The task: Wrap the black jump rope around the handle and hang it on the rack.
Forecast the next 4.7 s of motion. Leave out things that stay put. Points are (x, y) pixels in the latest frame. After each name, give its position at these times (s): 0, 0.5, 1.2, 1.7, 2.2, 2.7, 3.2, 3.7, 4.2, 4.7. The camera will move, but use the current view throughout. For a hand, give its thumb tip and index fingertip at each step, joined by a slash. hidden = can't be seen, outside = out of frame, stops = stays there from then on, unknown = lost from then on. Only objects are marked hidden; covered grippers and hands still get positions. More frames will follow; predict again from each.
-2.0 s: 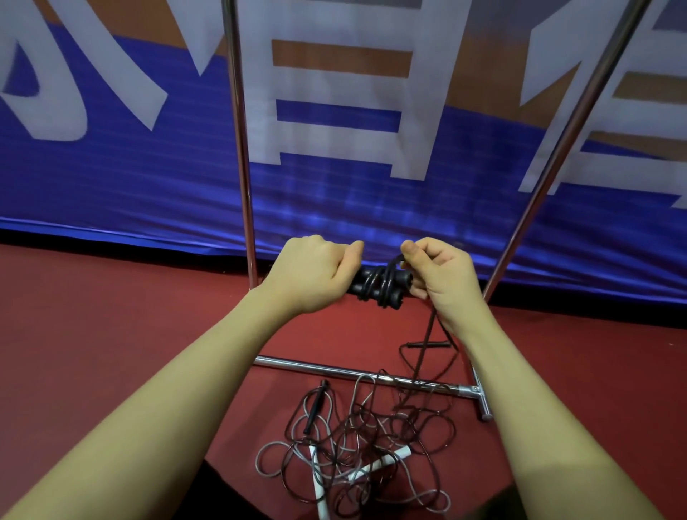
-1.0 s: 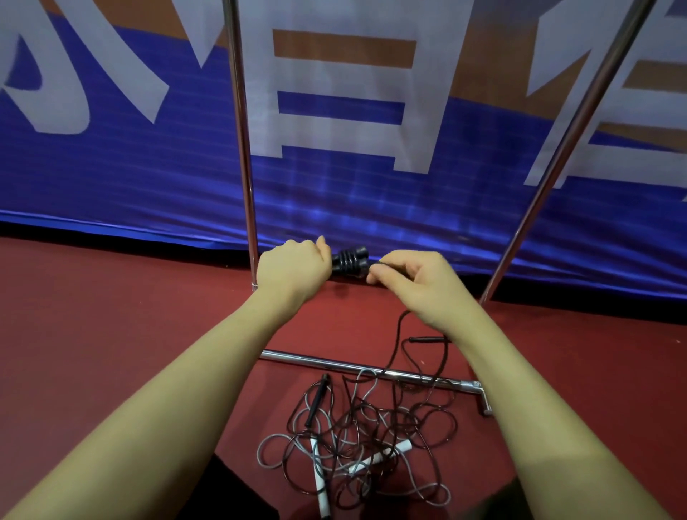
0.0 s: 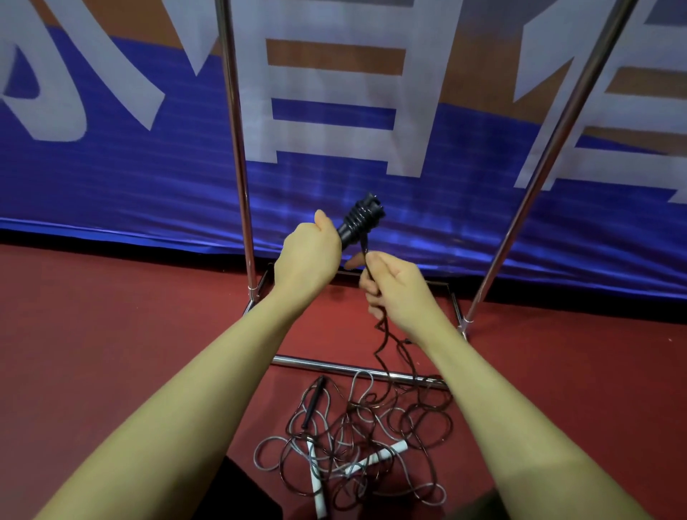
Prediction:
black jump rope with thick handles: (355, 224) (337, 258) (370, 307) (347, 223) (330, 248) (347, 291) (365, 314) (344, 227) (328, 250) (360, 288)
left hand: (315, 219)/(318, 242) (308, 233)/(297, 249) (354, 268)/(332, 289) (310, 211)/(315, 239) (292, 235)/(292, 254) (334, 262)/(322, 268) (356, 274)/(344, 294) (317, 213)/(321, 240) (294, 222)/(292, 243) (348, 245)/(332, 256)
right hand: (367, 254)/(347, 269) (344, 290)/(342, 302) (371, 265)/(389, 270) (366, 256)/(353, 275) (330, 282)/(326, 306) (348, 282)/(355, 289) (363, 282)/(373, 283) (356, 262)/(345, 278) (330, 298)/(327, 302) (363, 259)/(376, 263)

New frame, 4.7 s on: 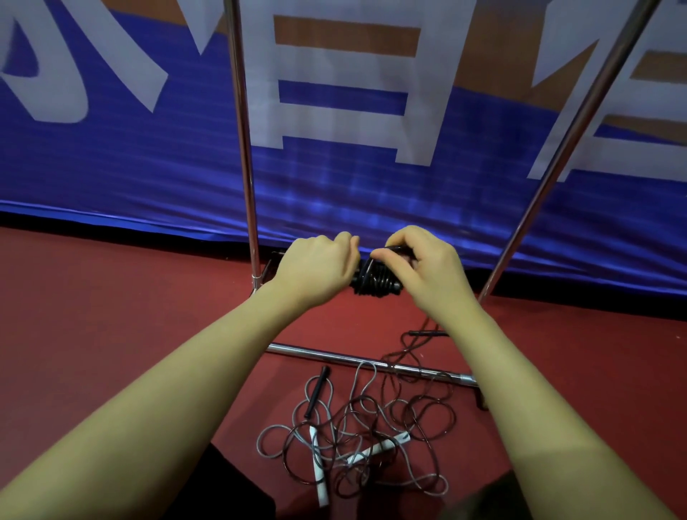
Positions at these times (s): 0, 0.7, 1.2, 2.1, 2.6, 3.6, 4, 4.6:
black jump rope with thick handles: (369, 279) (370, 277) (373, 270) (380, 285) (358, 228) (364, 284) (377, 293) (359, 210)
left hand: (357, 234)/(340, 245) (351, 226)/(337, 248) (356, 215)/(325, 247) (357, 216)/(333, 258) (305, 193)/(317, 225) (339, 233)/(320, 273) (361, 230)/(336, 263) (322, 193)/(331, 219)
right hand: (374, 249)/(387, 253) (378, 247)/(396, 282) (384, 238)/(404, 277) (389, 237)/(399, 257) (369, 256)/(356, 275) (370, 252)/(376, 273) (379, 252)/(395, 264) (366, 258)/(350, 269)

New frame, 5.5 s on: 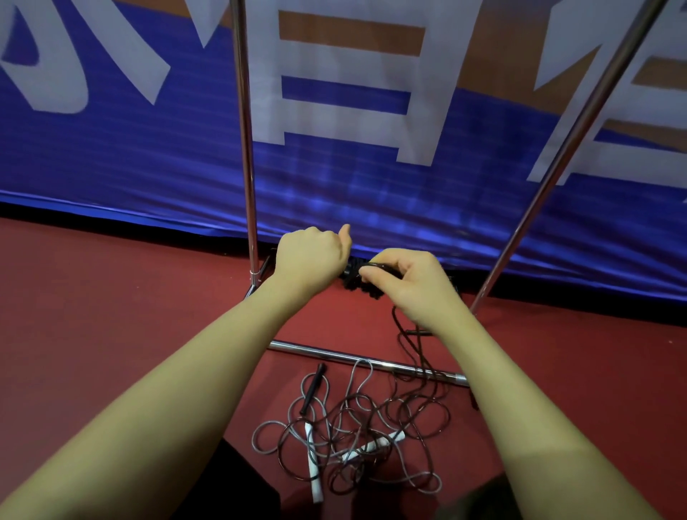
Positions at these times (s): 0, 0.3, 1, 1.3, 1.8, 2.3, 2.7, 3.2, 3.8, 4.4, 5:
black jump rope with thick handles: (355, 274) (377, 284) (365, 210) (353, 216) (355, 257) (372, 289) (386, 276) (363, 215) (351, 247) (376, 284) (370, 284)
left hand: (341, 233)/(320, 267) (362, 226)/(335, 263) (332, 194)/(330, 210) (310, 206)/(313, 222) (321, 212)/(310, 237) (360, 228)/(336, 263) (371, 208)/(361, 264) (306, 190)/(333, 233) (311, 199)/(300, 211) (363, 213)/(362, 216) (367, 212)/(358, 212)
right hand: (360, 270)/(363, 280) (377, 256)/(393, 257) (386, 240)/(377, 259) (357, 257)/(344, 277) (342, 288)/(345, 295) (378, 254)/(388, 261) (393, 243)/(395, 249) (364, 265)/(351, 272) (338, 293)/(336, 297) (371, 258)/(389, 264) (367, 258)/(362, 264)

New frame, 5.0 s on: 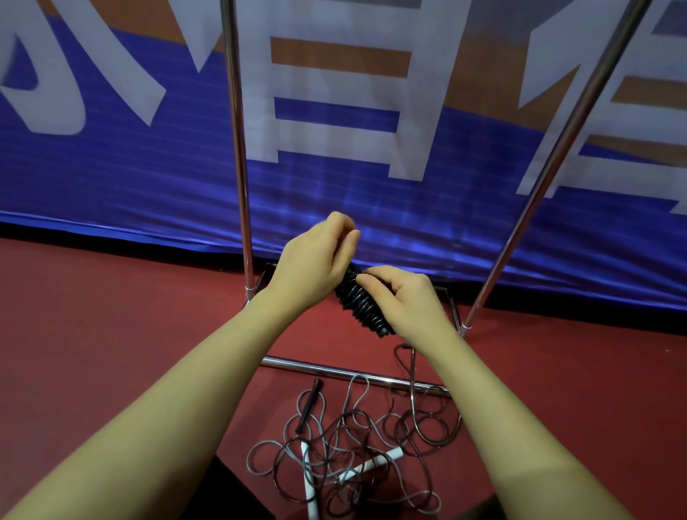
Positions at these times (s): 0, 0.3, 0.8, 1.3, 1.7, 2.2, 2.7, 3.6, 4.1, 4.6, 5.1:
black jump rope with thick handles: (361, 301) (384, 263) (383, 249) (372, 243) (369, 247) (372, 251) (372, 245) (377, 240) (377, 235) (379, 244) (382, 246)
left hand: (356, 230)/(348, 230) (363, 235)/(357, 234) (379, 246)/(384, 237) (368, 229)/(373, 229) (371, 221)/(366, 254) (389, 259)/(365, 253) (378, 255)/(363, 224) (384, 231)/(363, 235) (379, 241)/(375, 222) (401, 249)/(375, 245) (405, 260)/(384, 265)
right hand: (358, 275)/(353, 281) (396, 244)/(385, 250) (397, 249)/(391, 234) (386, 256)/(381, 235) (389, 260)/(384, 254) (398, 255)/(386, 244) (395, 250)/(384, 247) (406, 241)/(395, 244) (401, 246)/(395, 231) (396, 250)/(386, 236) (404, 247)/(385, 244)

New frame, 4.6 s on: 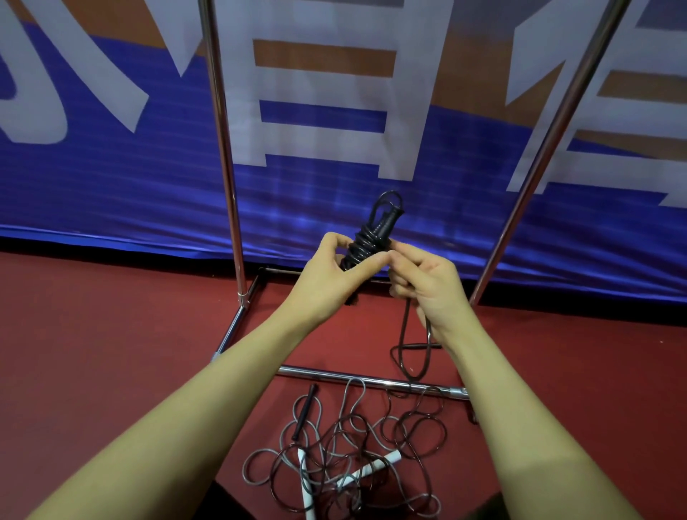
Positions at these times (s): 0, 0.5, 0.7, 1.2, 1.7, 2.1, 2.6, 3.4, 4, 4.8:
left hand: (388, 253)/(363, 249) (392, 264)/(372, 270) (377, 251)/(372, 256) (347, 219)/(372, 256) (369, 241)/(372, 244) (350, 225)/(363, 256) (374, 227)/(378, 251) (384, 247)/(379, 254) (361, 229)/(358, 251) (389, 244)/(366, 265)
right hand: (384, 253)/(373, 239) (392, 251)/(372, 248) (392, 246)/(381, 240) (394, 251)/(376, 239) (395, 245)/(381, 238) (387, 250)/(372, 248) (384, 253)/(374, 237) (400, 246)/(380, 241) (385, 262)/(368, 243) (388, 255)/(380, 237)

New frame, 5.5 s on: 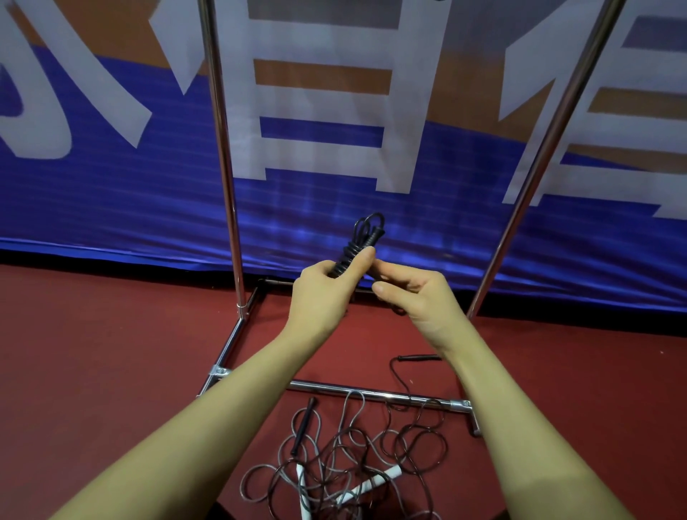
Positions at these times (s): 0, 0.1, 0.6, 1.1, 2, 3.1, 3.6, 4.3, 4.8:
black jump rope with thick handles: (352, 258) (350, 256) (340, 268) (346, 272) (358, 258) (361, 259) (351, 275) (360, 287) (351, 278)
left hand: (372, 249)/(352, 285) (368, 246)/(345, 287) (348, 237)/(343, 284) (355, 231)/(360, 272) (356, 243)/(351, 263) (352, 232)/(352, 275) (357, 220)/(385, 256) (374, 239)/(400, 260) (371, 250)/(360, 281)
right hand: (371, 287)/(367, 252) (368, 291)/(361, 254) (374, 273)/(383, 281) (394, 254)/(401, 265) (394, 255)/(410, 269) (383, 262)/(406, 272) (381, 256)/(404, 267) (399, 254)/(409, 262) (392, 257)/(403, 255)

